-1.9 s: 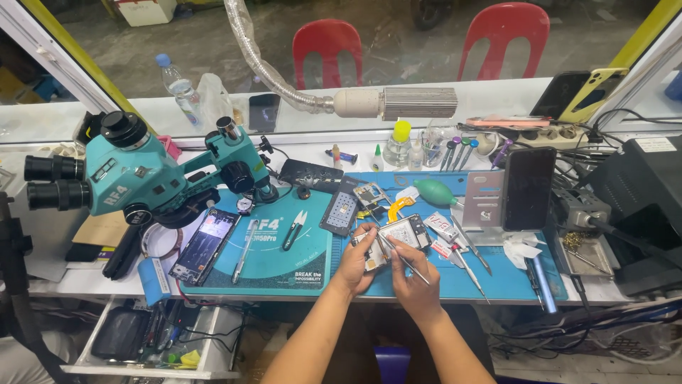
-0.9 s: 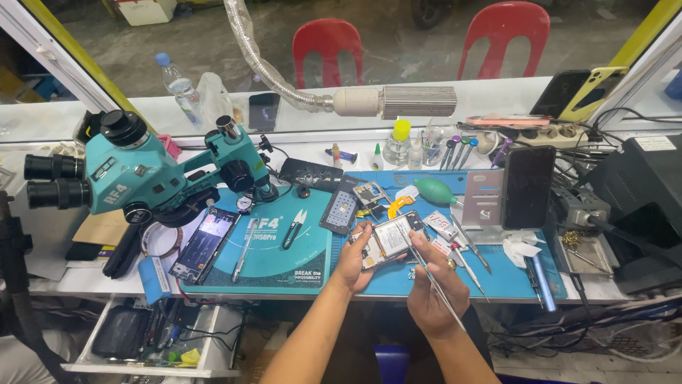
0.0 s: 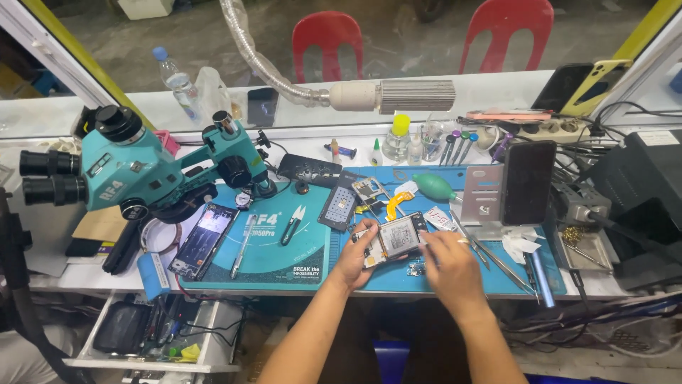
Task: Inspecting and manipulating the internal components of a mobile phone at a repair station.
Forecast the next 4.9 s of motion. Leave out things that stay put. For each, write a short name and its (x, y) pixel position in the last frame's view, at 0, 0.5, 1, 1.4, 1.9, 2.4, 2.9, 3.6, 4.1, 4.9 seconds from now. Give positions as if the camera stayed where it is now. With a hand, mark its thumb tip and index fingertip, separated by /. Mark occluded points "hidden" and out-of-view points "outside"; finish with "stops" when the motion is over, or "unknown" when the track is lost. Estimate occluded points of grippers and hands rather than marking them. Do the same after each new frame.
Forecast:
opened phone chassis: (392, 239) (391, 242) (387, 236) (393, 245) (386, 218) (381, 215) (382, 217) (382, 220) (378, 218) (373, 222)
white phone battery: (399, 236) (398, 239) (392, 232) (401, 244) (386, 220) (383, 220) (383, 220) (386, 224) (382, 224) (375, 226)
flat pry blade with red-white label: (437, 242) (437, 242) (437, 242) (437, 242) (437, 242) (437, 242) (441, 238) (435, 234) (407, 236) (405, 245)
left hand: (376, 227)/(376, 230) (376, 223)/(384, 227) (343, 214)/(374, 215) (327, 218)/(381, 227) (370, 226)/(372, 212) (378, 232)/(372, 208) (379, 233)/(373, 210) (387, 237)/(374, 217) (388, 238)/(372, 214) (383, 235)/(373, 216)
right hand: (423, 248)/(422, 233) (415, 238)/(412, 235) (446, 264)/(441, 259) (433, 242)/(432, 228) (411, 261)/(412, 250) (452, 256)/(449, 251) (453, 247)/(448, 232) (416, 232)/(418, 242) (408, 234)/(404, 232) (396, 235)/(394, 235)

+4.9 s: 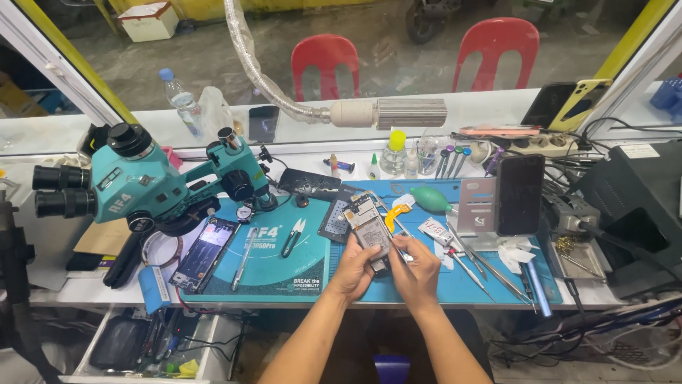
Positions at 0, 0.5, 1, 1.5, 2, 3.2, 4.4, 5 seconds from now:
flat pry blade with red-white label: (402, 253) (411, 258) (415, 259) (389, 261) (408, 257) (405, 256) (390, 273) (393, 261)
left hand: (381, 245)/(370, 226) (385, 249)/(368, 229) (387, 254)/(367, 231) (391, 254)/(367, 228) (386, 255)/(365, 227) (388, 262)/(370, 225) (383, 251)/(374, 222) (346, 233)/(384, 228)
right hand: (393, 245)/(392, 245) (387, 246)/(390, 246) (384, 250)/(391, 250) (381, 252)/(379, 254) (379, 247)/(385, 251) (374, 248)/(378, 249) (370, 271)/(377, 248) (376, 253)/(379, 273)

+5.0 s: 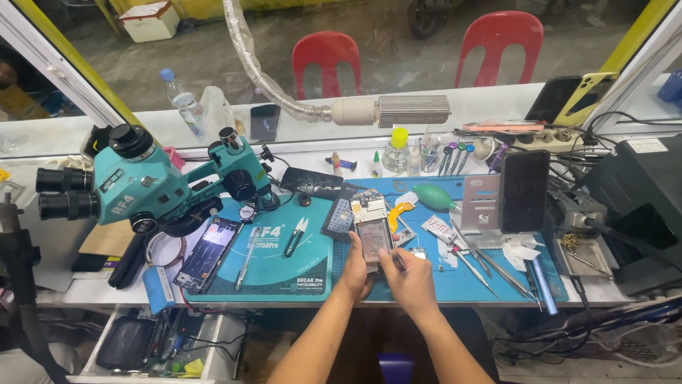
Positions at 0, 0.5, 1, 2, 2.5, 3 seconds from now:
opened phone chassis: (373, 228) (373, 235) (373, 234) (380, 237) (377, 256) (374, 257)
white phone battery: (373, 240) (438, 239) (432, 238) (443, 249) stops
flat pry blade with red-white label: (397, 260) (476, 266) (464, 259) (462, 255) (470, 249) (462, 237)
right hand: (381, 253)/(383, 272) (451, 248)/(437, 237) (447, 245)/(437, 262) (460, 260)/(471, 256) (475, 262)/(478, 263) (494, 269)/(517, 247)

